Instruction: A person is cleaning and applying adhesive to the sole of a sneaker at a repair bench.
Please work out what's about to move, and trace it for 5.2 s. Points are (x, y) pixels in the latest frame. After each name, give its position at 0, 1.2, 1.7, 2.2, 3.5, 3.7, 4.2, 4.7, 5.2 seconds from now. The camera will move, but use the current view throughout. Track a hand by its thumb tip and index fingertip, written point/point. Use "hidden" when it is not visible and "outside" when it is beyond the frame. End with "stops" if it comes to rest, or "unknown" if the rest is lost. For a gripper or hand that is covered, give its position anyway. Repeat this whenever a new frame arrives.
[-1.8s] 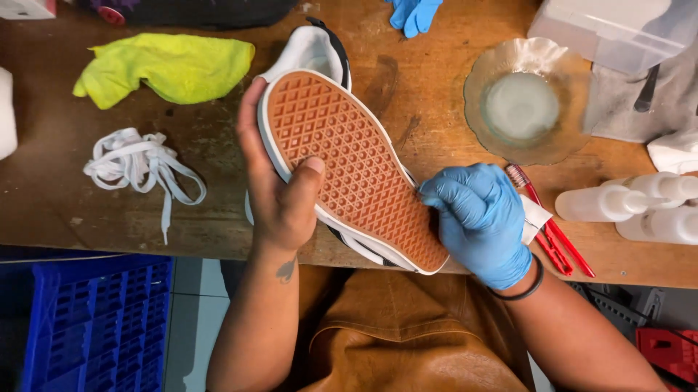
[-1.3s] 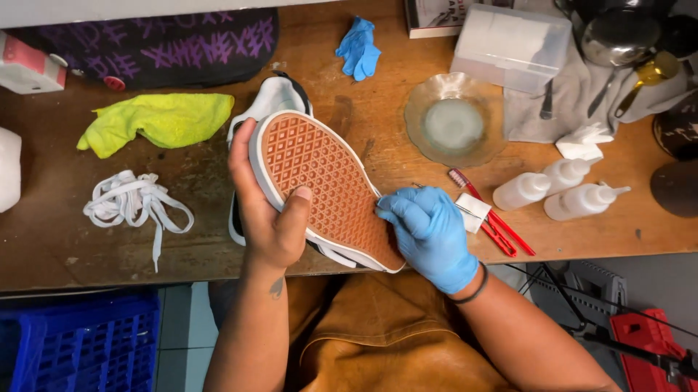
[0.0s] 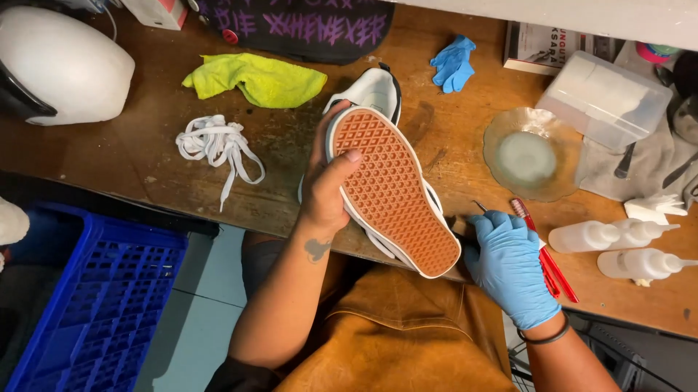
black and white sneaker: (389, 191) (365, 253) (402, 256) (397, 273) (404, 274) (411, 245) (423, 250) (421, 257) (391, 259)
wooden brush with black bristles: (460, 231) (440, 229) (466, 219) (564, 153) (538, 162) (488, 212) (467, 260) (466, 237) (435, 241)
left hand: (355, 159)/(341, 107) (351, 290)/(302, 253) (378, 323)/(366, 308) (370, 332)/(357, 317) (374, 354)/(380, 283) (387, 325)/(374, 265) (386, 325)/(387, 267) (387, 330)/(380, 280) (372, 340)/(351, 285)
right hand: (468, 251)/(474, 220) (435, 234)/(437, 225) (448, 230)/(441, 223) (556, 155)/(585, 124) (533, 169)/(548, 159) (497, 207)/(482, 208) (448, 273)/(442, 256) (430, 270)/(436, 257) (422, 250)/(429, 253)

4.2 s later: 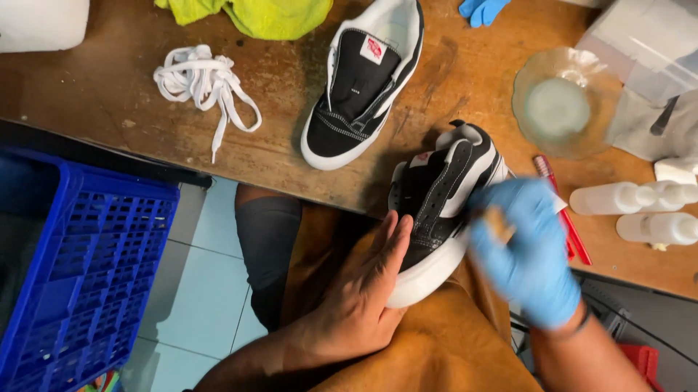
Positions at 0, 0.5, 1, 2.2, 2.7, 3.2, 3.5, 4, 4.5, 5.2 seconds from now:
black and white sneaker: (442, 212) (440, 221) (402, 220) (416, 235) (406, 241) (406, 249) (402, 241) (403, 242) (406, 245) (411, 227)
wooden brush with black bristles: (489, 223) (492, 198) (456, 202) (470, 187) (470, 179) (426, 242) (436, 204) (441, 217) (428, 233) (469, 199)
left hand: (396, 290)/(402, 231) (398, 296)/(395, 246) (378, 303)/(358, 247) (422, 172)/(427, 162) (412, 179)/(425, 173) (402, 170)/(427, 194) (400, 169)/(386, 213) (405, 167)/(421, 189) (410, 163)/(420, 189) (414, 149)/(412, 186)
right hand: (469, 239)/(464, 220) (449, 235)/(456, 221) (441, 212)/(448, 216) (439, 239)/(442, 220) (440, 209)/(438, 203) (412, 256)/(404, 242) (414, 257)/(413, 229) (426, 246)/(419, 221) (418, 236)/(419, 217) (453, 203)/(454, 193)

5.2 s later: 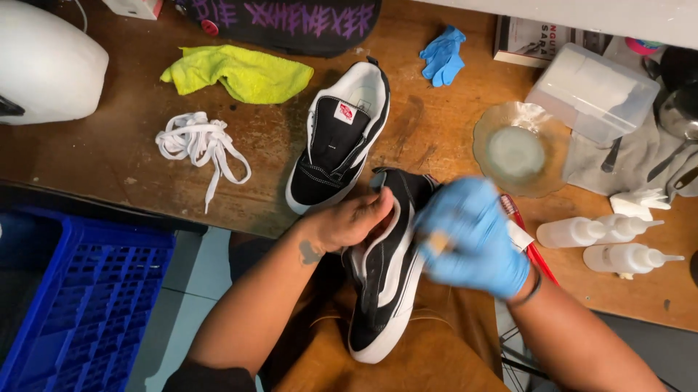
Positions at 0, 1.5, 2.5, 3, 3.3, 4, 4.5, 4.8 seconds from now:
black and white sneaker: (389, 267) (410, 251) (420, 221) (411, 212) (399, 209) (363, 237) (368, 222) (376, 225)
wooden brush with black bristles: (434, 240) (457, 351) (427, 296) (415, 345) (422, 343) (376, 325) (350, 329) (358, 319)
left hand: (386, 196)/(389, 229) (378, 187)/(371, 232) (399, 328)/(418, 272) (423, 303)/(401, 287) (407, 296)/(402, 283) (349, 328)/(365, 287) (340, 327)/(362, 247) (349, 327)/(363, 256)
right hand: (420, 244)/(420, 235) (452, 315)/(449, 307) (469, 356)/(442, 336) (427, 345)/(408, 324) (408, 374)/(393, 344) (397, 349)/(382, 335) (350, 311)/(350, 297) (361, 324)/(352, 304)

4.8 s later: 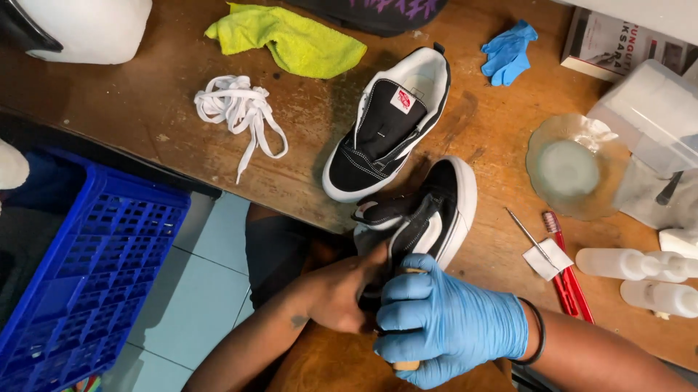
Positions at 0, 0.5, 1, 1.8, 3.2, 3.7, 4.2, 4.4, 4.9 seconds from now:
black and white sneaker: (425, 223) (416, 228) (409, 250) (416, 242) (409, 239) (395, 255) (401, 250) (409, 251) (414, 247)
wooden brush with black bristles: (401, 321) (427, 300) (463, 229) (481, 204) (436, 261) (423, 255) (433, 273) (442, 281) (447, 289)
left hand: (381, 323)/(406, 254) (372, 321)/(414, 237) (393, 284)/(425, 235) (390, 290)/(429, 231) (395, 221)/(418, 225) (386, 264)/(408, 232) (382, 267)/(405, 238) (381, 267)/(410, 234) (380, 261)/(407, 231)
right hand: (407, 327)/(394, 304) (429, 271)/(429, 269) (432, 258)/(434, 241) (452, 235)/(457, 226) (431, 258)/(428, 239) (428, 258)/(418, 230) (435, 274)/(425, 248) (445, 255)/(448, 242) (457, 255)/(458, 254)

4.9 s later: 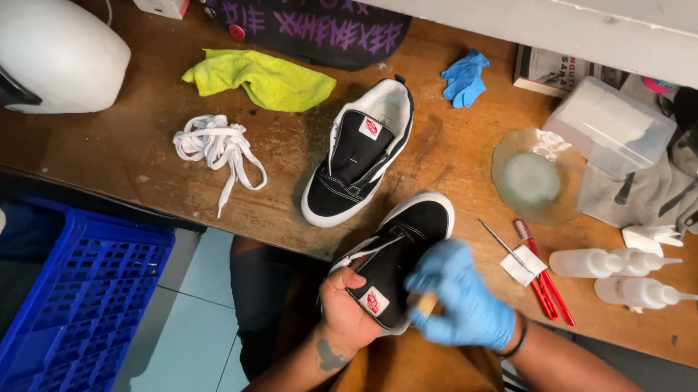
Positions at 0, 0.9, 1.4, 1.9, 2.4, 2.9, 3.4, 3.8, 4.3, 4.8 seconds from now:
black and white sneaker: (393, 261) (383, 257) (389, 258) (405, 243) (408, 258) (352, 267) (427, 226) (414, 211) (421, 196) (421, 196)
wooden brush with black bristles: (425, 299) (405, 242) (420, 253) (469, 238) (487, 227) (617, 287) (590, 347) (477, 259) (499, 305) (520, 325)
left hand: (361, 279)/(386, 247) (365, 247)/(387, 259) (372, 265)/(398, 246) (367, 253)/(399, 234) (379, 273)/(410, 251) (391, 338)/(368, 291) (455, 265)/(428, 258) (443, 242)/(426, 228) (510, 243)/(503, 243) (498, 236)/(490, 239)
right hand: (431, 265)/(433, 265) (381, 302)/(392, 288) (392, 308)/(415, 302) (437, 269)/(449, 271) (458, 246)/(462, 238) (645, 265)/(587, 282) (598, 338)/(590, 323) (486, 256)/(487, 238) (522, 299)/(515, 282) (534, 312)/(527, 283)

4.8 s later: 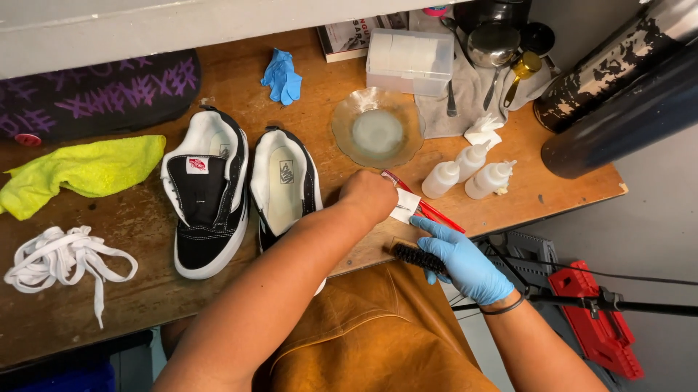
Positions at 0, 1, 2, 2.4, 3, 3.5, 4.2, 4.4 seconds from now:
black and white sneaker: (286, 198) (286, 198) (286, 198) (286, 198) (285, 211) (288, 212) (285, 217) (282, 217)
wooden brush with black bristles: (420, 259) (450, 218) (432, 211) (413, 200) (309, 156) (307, 161) (321, 164) (321, 164)
loose blue rubber glove: (281, 77) (281, 77) (281, 77) (281, 77) (281, 77) (281, 77) (326, 66) (344, 62)
thin metal pick tool: (399, 206) (343, 197) (330, 189) (369, 212) (355, 206) (342, 201) stops
small white square pad: (405, 205) (401, 201) (377, 201) (368, 201) (359, 200) (351, 200) stops
left hand: (381, 194)/(380, 199) (388, 218)/(402, 220) (371, 206)/(370, 213) (357, 203)/(354, 204) (297, 213)/(291, 188) (293, 210)/(293, 191) stops
right hand: (421, 243)/(412, 221) (441, 234)/(452, 203) (431, 218)/(438, 201) (418, 207)/(424, 188) (327, 166)/(317, 154) (316, 160)/(316, 150) (309, 91)/(300, 89) (352, 59)/(344, 62)

